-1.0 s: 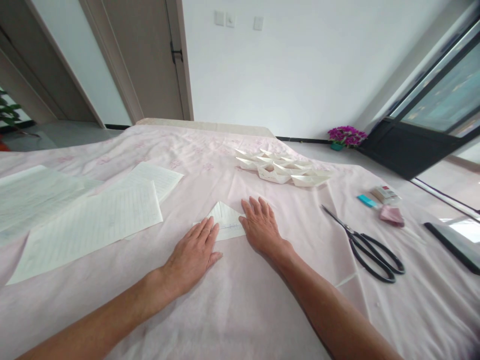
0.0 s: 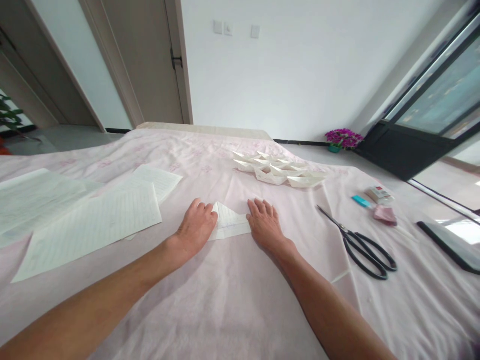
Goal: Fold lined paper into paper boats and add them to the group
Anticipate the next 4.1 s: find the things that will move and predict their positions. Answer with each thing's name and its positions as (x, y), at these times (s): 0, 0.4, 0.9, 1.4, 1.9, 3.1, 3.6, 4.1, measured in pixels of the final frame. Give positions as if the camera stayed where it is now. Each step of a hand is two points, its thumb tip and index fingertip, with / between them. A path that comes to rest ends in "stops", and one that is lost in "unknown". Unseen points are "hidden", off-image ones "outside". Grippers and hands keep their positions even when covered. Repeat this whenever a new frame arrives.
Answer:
folded lined paper triangle: (225, 222) (226, 226) (225, 202) (229, 195) (228, 211) (225, 213) stops
left hand: (213, 221)/(213, 222) (225, 228)/(232, 210) (221, 195)/(216, 198) (223, 196)/(220, 196) (213, 215)/(225, 212) (208, 217)/(205, 224) (207, 218)/(199, 222) (207, 218)/(199, 222)
right hand: (251, 216)/(250, 202) (250, 215)/(251, 203) (256, 206)/(257, 193) (245, 211)/(241, 205) (243, 216)/(236, 211) (246, 214)/(247, 218) (247, 214)/(250, 218) (246, 215)/(252, 218)

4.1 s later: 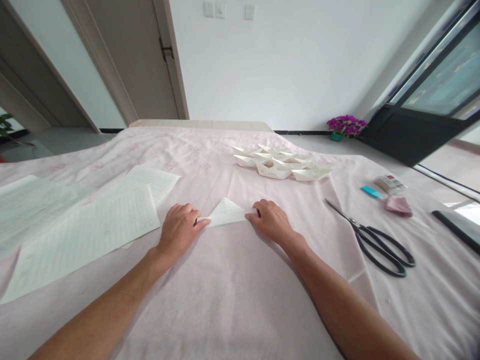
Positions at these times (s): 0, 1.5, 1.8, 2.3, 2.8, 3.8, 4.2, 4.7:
folded lined paper triangle: (226, 213) (227, 210) (227, 213) (226, 214) (229, 213) (237, 210) (233, 214) (227, 227)
left hand: (208, 220)/(199, 224) (213, 232)/(231, 223) (204, 237)/(221, 226) (186, 242)/(202, 233) (213, 224)/(210, 209) (214, 216)/(213, 216) (224, 217)/(221, 210) (238, 223)/(246, 211)
right hand: (250, 214)/(256, 217) (236, 218)/(245, 197) (244, 216)/(249, 198) (260, 213)/(258, 200) (253, 220)/(257, 211) (259, 216)/(263, 200) (259, 210)/(266, 199) (259, 212)/(263, 203)

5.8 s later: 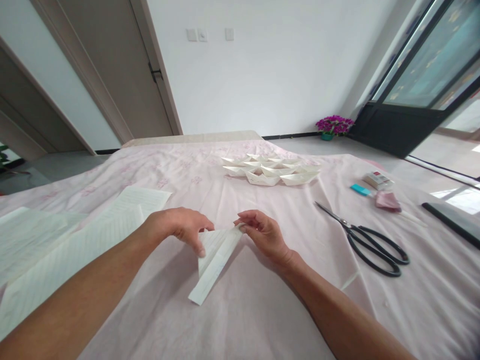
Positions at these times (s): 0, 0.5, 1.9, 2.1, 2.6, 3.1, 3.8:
folded lined paper triangle: (216, 253) (219, 265) (218, 278) (218, 278) (218, 280) (218, 277) (220, 282)
left hand: (203, 255)/(211, 245) (235, 240)/(228, 247) (231, 246)/(239, 246) (231, 252)/(237, 250) (230, 252)/(236, 256) (234, 237)/(232, 252) (235, 241)/(238, 246)
right hand: (242, 228)/(240, 217) (240, 229)/(238, 219) (246, 238)/(239, 240) (244, 237)/(240, 231) (241, 236)/(237, 236) (243, 238)/(235, 235) (244, 237)/(241, 235)

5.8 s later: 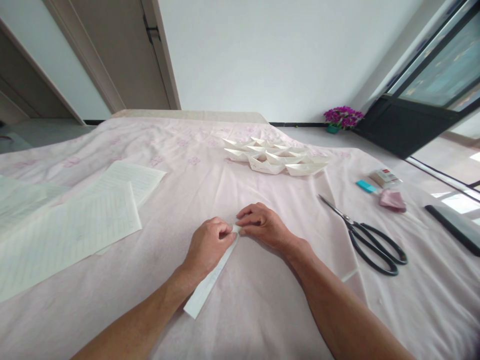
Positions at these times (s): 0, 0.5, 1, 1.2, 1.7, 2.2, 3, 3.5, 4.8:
folded lined paper triangle: (211, 273) (211, 274) (210, 274) (210, 274) (211, 273) (209, 273) (211, 273) (209, 277) (225, 213)
left hand: (233, 234)/(231, 242) (232, 236)/(233, 244) (232, 235)/(231, 245) (232, 234)/(230, 242) (230, 230)/(231, 235) (227, 228)/(229, 235) (228, 235)/(227, 228) (233, 242)/(224, 239) (214, 194)/(214, 199)
right hand: (241, 231)/(237, 227) (241, 229)/(239, 232) (239, 227)/(237, 230) (239, 225)/(240, 232) (240, 224)/(243, 231) (242, 226)/(243, 230) (240, 225)/(241, 225) (238, 224)/(238, 227) (233, 223)/(232, 225)

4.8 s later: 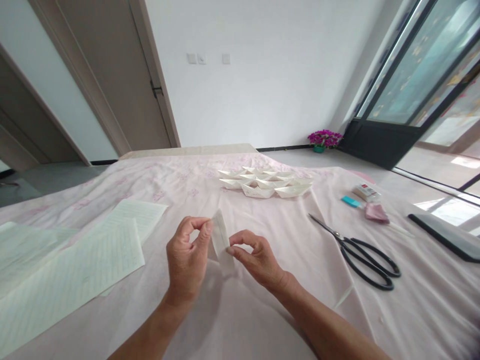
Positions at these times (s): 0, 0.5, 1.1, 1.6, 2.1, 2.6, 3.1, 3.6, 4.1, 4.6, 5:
folded lined paper triangle: (221, 240) (211, 239) (227, 242) (228, 240) (233, 237) (227, 237) (234, 233) (223, 234) (221, 236) stops
left hand: (210, 224)/(210, 228) (192, 230)/(187, 229) (215, 238)/(218, 228) (207, 237)/(201, 218) (214, 229)/(213, 218) (210, 242)/(208, 246) (227, 234)/(230, 233) (212, 247)/(222, 241) (211, 256)/(221, 243) (206, 254)/(218, 238) (205, 255)/(216, 237)
right hand: (228, 249)/(228, 251) (242, 231)/(242, 236) (246, 228)/(246, 225) (251, 222)/(254, 217) (250, 223)/(251, 219) (252, 221)/(257, 208) (246, 232)/(248, 223) (229, 255)/(223, 259) (226, 256)/(217, 257) (222, 257)/(219, 255) (224, 251)/(218, 253)

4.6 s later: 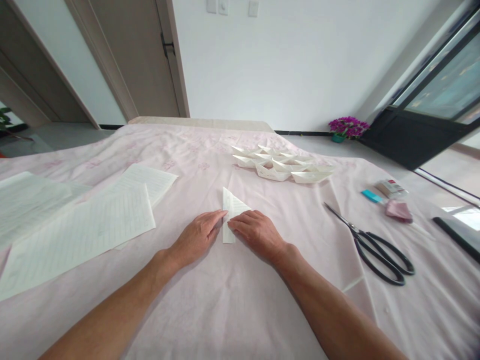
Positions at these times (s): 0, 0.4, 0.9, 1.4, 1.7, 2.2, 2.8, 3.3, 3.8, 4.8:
folded lined paper triangle: (233, 212) (232, 211) (224, 206) (224, 230) (226, 234) (225, 234) (230, 233) (228, 232) (228, 233) (221, 235)
left hand: (217, 227)/(230, 214) (216, 228)/(228, 212) (217, 218)/(222, 212) (221, 208)/(224, 212) (226, 213)/(228, 219) (223, 212)/(226, 213) (232, 214)/(224, 205) (223, 205)/(220, 213) (226, 206)/(219, 217) (231, 206)/(228, 212)
right hand: (233, 232)/(230, 230) (236, 227)/(229, 227) (237, 217)/(225, 210) (240, 197)/(233, 199) (238, 200)/(231, 203) (234, 204)/(229, 207) (232, 204)/(229, 206) (233, 206)/(229, 208) (233, 199)/(234, 207) (231, 205)/(232, 207)

